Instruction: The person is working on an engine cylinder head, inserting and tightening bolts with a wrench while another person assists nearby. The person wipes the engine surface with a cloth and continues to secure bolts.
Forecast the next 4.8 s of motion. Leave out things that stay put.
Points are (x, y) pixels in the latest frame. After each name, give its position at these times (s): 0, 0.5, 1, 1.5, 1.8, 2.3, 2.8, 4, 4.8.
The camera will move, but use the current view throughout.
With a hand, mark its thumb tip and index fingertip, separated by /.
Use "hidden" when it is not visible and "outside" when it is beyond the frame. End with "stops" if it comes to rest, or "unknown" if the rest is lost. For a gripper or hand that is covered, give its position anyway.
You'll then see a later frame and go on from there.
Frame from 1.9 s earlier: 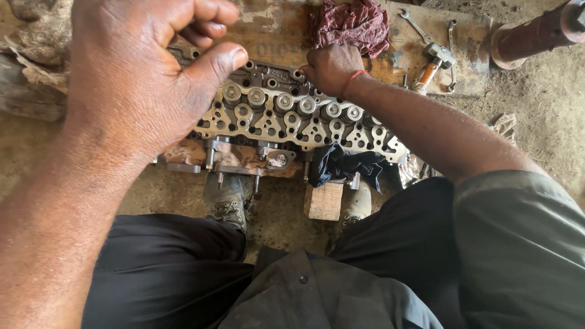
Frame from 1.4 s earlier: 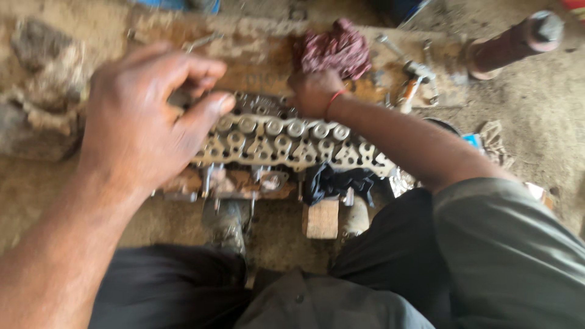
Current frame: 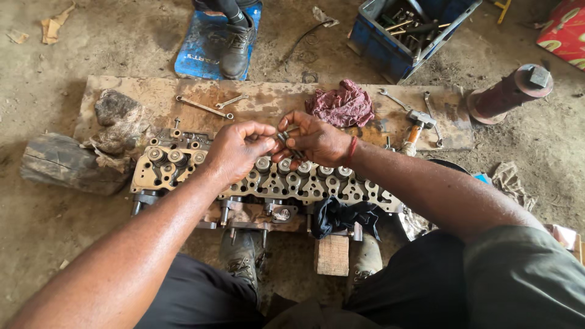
long steel stud bolt: (291, 146) (264, 141) (227, 121) (220, 126) (225, 126) (226, 129) (210, 127) hidden hidden
left hand: (272, 142)/(273, 134) (253, 132)/(255, 131) (206, 99)/(209, 101) (203, 102)/(202, 104) (206, 103)/(207, 104) (209, 105)/(209, 106) (197, 106)/(198, 106) (143, 85)/(122, 76) (124, 88)/(102, 72)
right hand: (287, 139)/(281, 128) (289, 128)/(279, 127) (288, 143)/(283, 144) (275, 142)/(267, 140) (271, 142)/(269, 138) (257, 143)/(271, 136) (260, 140)/(267, 135) (225, 128)/(223, 118) (203, 124)/(206, 118)

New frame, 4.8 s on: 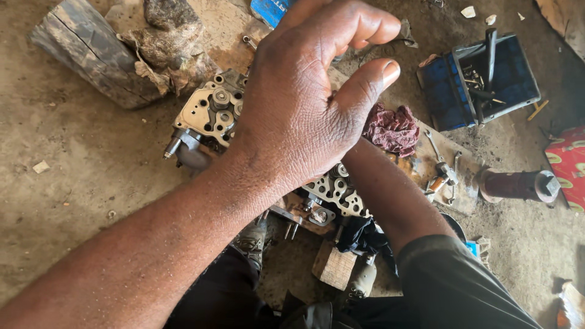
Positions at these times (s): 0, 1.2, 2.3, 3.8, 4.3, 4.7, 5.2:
right hand: (282, 88)/(280, 81) (364, 176)/(363, 164) (347, 225)/(355, 202) (402, 159)/(402, 149) (377, 188)/(378, 184) (377, 199)/(378, 198) (384, 179)/(382, 180)

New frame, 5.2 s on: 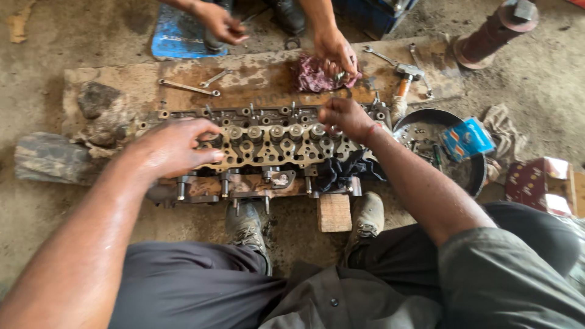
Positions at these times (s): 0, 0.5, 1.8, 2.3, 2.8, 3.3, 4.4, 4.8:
long steel stud bolt: hidden hidden (285, 117) (276, 135) (246, 115) hidden hidden (269, 194)
left hand: (221, 157)/(216, 131) (217, 154)/(213, 126) (281, 138)/(278, 140) (266, 131)/(273, 142) (241, 125)/(250, 135) (261, 176)/(261, 180) (262, 206)/(264, 203) (262, 204)/(264, 200)
right hand: (321, 117)/(324, 118) (342, 98)/(355, 96) (282, 124)/(286, 125) (283, 141)/(285, 144) (287, 221)/(288, 206) (342, 171)/(332, 160) (270, 201)/(273, 206) (268, 200)/(271, 213)

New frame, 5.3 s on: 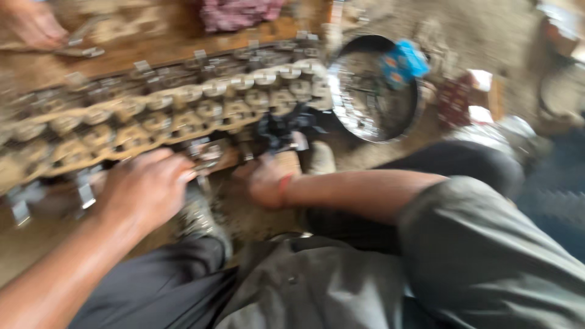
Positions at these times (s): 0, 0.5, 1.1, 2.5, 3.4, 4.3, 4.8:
dark navy cloth: (285, 128) (256, 148) (246, 186) (285, 114) stops
long steel stud bolt: hidden hidden hidden outside (16, 102) stops
left hand: (186, 174)/(186, 170) (190, 169)/(185, 175) (189, 176)/(192, 177) (4, 106)/outside (37, 103)/(14, 92) (30, 107)/outside (37, 102)/(1, 93)
right hand: (251, 197)/(228, 187) (258, 136)/(241, 135) (217, 172)/(211, 169) (246, 126)/(251, 121) stops

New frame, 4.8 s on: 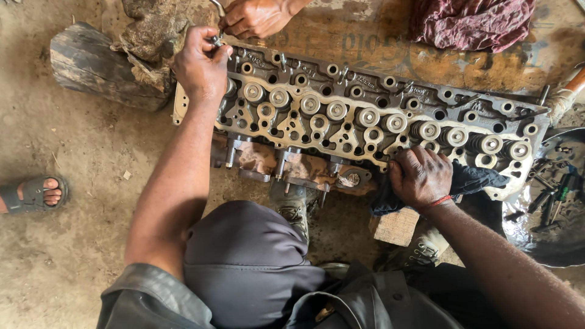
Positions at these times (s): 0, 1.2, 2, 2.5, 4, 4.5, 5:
dark navy cloth: (452, 183) (453, 181) (450, 188) (400, 201) (428, 191) stops
left hand: (231, 48)/(212, 32) (235, 49)/(222, 53) (241, 112)/(229, 104) (263, 144)/(250, 120) (194, 112)/(177, 73) (200, 121)/(185, 91) (198, 104)/(179, 70)
right hand: (392, 164)/(400, 161) (393, 164)/(399, 161) (392, 158)/(399, 155) (396, 190)/(395, 153) (532, 146)/(529, 120) (483, 157)/(479, 137) (490, 165)/(486, 145)

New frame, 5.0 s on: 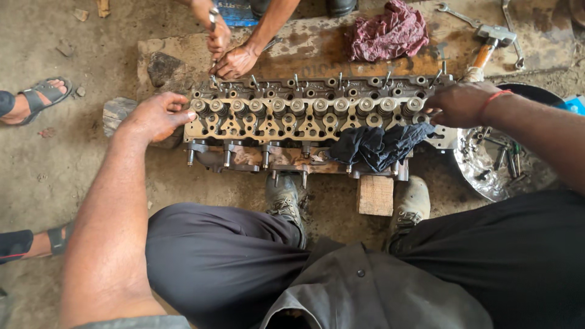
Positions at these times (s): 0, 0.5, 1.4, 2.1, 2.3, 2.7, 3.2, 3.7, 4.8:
left hand: (199, 115)/(186, 99) (200, 119)/(187, 103) (217, 115)/(204, 95) unknown
right hand: (426, 123)/(421, 112) (410, 132)/(402, 119) (412, 131)/(404, 118) (432, 135)/(416, 117) (453, 129)/(448, 115) (504, 115)/(506, 108) (444, 73)/(451, 60) (430, 78)/(438, 76) (389, 168)/(372, 157)

